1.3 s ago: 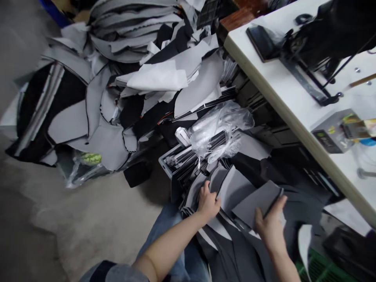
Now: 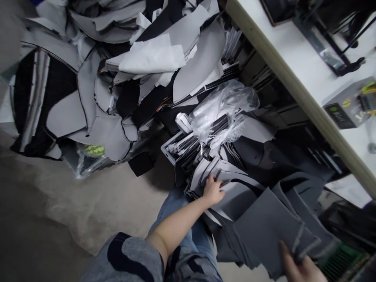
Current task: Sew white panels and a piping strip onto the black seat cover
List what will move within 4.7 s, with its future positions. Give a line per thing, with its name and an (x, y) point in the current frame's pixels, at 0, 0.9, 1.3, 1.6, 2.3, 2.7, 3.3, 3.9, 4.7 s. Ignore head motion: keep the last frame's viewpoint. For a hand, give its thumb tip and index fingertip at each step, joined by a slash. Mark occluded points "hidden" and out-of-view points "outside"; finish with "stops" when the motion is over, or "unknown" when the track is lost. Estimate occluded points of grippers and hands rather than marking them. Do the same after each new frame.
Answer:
stack of gray fabric panels: (273, 230) (251, 206) (254, 214) (254, 208) (253, 217) (249, 215) (265, 240) (254, 236) (250, 227)
left hand: (224, 192)/(224, 186) (238, 222)/(246, 199) (217, 177)/(210, 166) (235, 214)/(234, 207) (213, 200)/(213, 187) (203, 187)/(203, 182) (253, 260)/(251, 238) (236, 232)/(241, 216) (236, 228)/(232, 209)
right hand: (279, 246)/(290, 263) (244, 207)/(247, 214) (253, 219)/(261, 226) (253, 216)/(257, 222) (253, 226)/(260, 231) (249, 221)/(256, 224) (258, 263)/(256, 267) (268, 253)/(260, 262) (263, 250)/(257, 262)

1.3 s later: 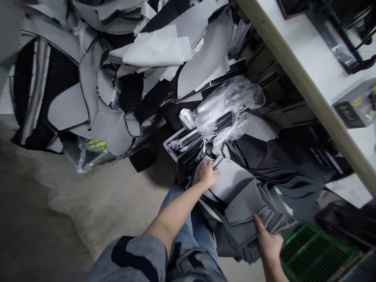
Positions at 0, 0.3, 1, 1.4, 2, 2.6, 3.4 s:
stack of gray fabric panels: (256, 211) (256, 206) (254, 214) (250, 212) (268, 237) (256, 232) (253, 224)
left hand: (219, 174)/(212, 164) (237, 211)/(236, 204) (215, 197)/(215, 184) (205, 184)/(205, 179) (256, 256)/(254, 234) (238, 229)/(244, 213) (239, 224)/(234, 206)
right hand: (255, 216)/(262, 223) (255, 213)/(258, 219) (254, 223)/(261, 228) (251, 218)/(257, 221) (261, 258)/(258, 262) (271, 249)/(261, 258) (265, 246)/(258, 258)

